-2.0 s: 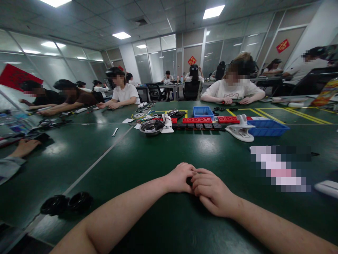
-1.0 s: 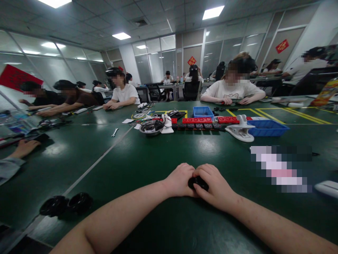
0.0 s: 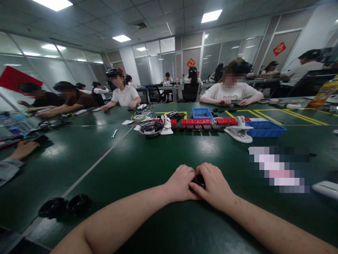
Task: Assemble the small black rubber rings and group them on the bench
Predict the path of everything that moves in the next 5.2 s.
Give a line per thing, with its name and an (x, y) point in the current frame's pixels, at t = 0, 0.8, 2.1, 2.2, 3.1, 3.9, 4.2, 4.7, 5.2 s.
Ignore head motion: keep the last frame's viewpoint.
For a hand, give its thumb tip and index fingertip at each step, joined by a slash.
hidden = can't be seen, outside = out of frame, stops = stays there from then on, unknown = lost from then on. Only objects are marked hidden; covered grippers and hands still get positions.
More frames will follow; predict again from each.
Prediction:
black round ring housing: (195, 181) (190, 186) (192, 185) (192, 185) (189, 182) (195, 181) (192, 184) (193, 183) (195, 182)
thin black ring: (200, 181) (195, 191) (194, 189) (198, 184) (192, 186) (200, 182) (199, 184) (195, 190) (200, 183)
right hand: (191, 183)/(197, 178) (199, 199)/(194, 197) (196, 193)/(189, 189) (194, 188)/(190, 178) (201, 191)/(193, 195) (191, 185)/(195, 179) (195, 185)/(193, 181) (198, 194)/(189, 191) (190, 185)/(195, 180)

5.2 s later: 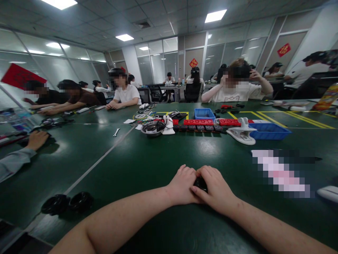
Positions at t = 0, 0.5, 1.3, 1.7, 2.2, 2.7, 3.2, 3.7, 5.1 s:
black round ring housing: (196, 183) (192, 187) (197, 183) (196, 183) (191, 186) (194, 185) (194, 184) (190, 186) (191, 186)
thin black ring: (202, 184) (200, 188) (202, 183) (202, 183) (197, 190) (201, 185) (201, 184) hidden hidden
left hand: (206, 202)/(201, 180) (200, 199)/(197, 186) (206, 202)/(200, 180) (205, 199)/(198, 184) (198, 199)/(197, 187) (204, 204)/(198, 181) (202, 199)/(198, 182) (198, 199)/(198, 188) (200, 202)/(198, 188)
right hand: (191, 186)/(197, 181) (199, 190)/(194, 187) (192, 187)/(196, 179) (194, 184)/(197, 182) (201, 193)/(193, 194) (191, 189)/(195, 179) (195, 187)/(196, 181) (203, 198)/(196, 204) (203, 199)/(199, 205)

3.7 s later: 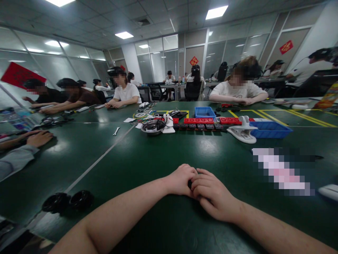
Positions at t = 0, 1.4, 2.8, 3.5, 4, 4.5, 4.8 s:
thin black ring: hidden hidden (198, 189) (202, 184) (202, 184) stops
left hand: (198, 198)/(199, 187) (200, 200)/(199, 186) (199, 199)/(197, 186) (203, 203)/(204, 178) (205, 200)/(201, 180) (205, 200)/(200, 181) (203, 196)/(197, 181)
right hand: (203, 197)/(196, 203) (204, 198)/(200, 204) (203, 192)/(196, 192) (195, 188)/(194, 178) (193, 185)/(197, 181) (194, 186)/(198, 182) (196, 184)/(197, 177)

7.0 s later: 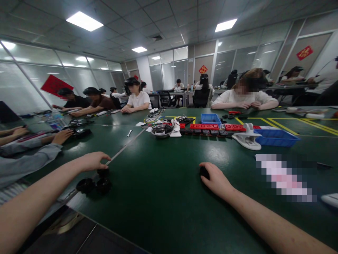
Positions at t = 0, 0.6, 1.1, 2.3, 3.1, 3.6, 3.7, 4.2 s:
thin black ring: (204, 172) (204, 172) (206, 170) (132, 161) (97, 167) (102, 167) (102, 167) (99, 169)
right hand: (204, 176)/(199, 167) (204, 176)/(199, 167) (202, 170)/(202, 159) (209, 161)/(206, 161) (207, 163)/(208, 158) (207, 165)/(207, 158) stops

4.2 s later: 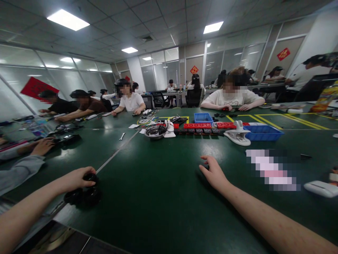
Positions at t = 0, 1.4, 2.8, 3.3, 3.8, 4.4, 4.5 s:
black ring assembly: hidden outside outside (316, 234) (248, 227) (189, 167) (189, 168)

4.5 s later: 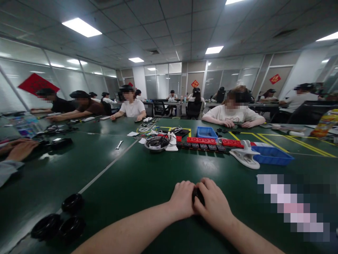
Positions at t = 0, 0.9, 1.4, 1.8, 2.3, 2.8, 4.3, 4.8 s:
black ring assembly: (198, 196) (193, 202) (200, 197) (195, 201) (200, 200) (197, 201) (194, 203) (199, 202)
left hand: (202, 207)/(196, 194) (200, 218)/(199, 204) (206, 215)/(199, 199) (198, 215)/(196, 202) (206, 223)/(200, 192) (201, 215)/(197, 199) (198, 219)/(196, 206) (206, 222)/(201, 195)
right hand: (198, 195)/(197, 192) (202, 208)/(195, 206) (193, 198)/(201, 193) (202, 204)/(195, 203) (194, 200)/(197, 190) (200, 202)/(194, 197) (202, 211)/(196, 219) (194, 205)/(194, 194)

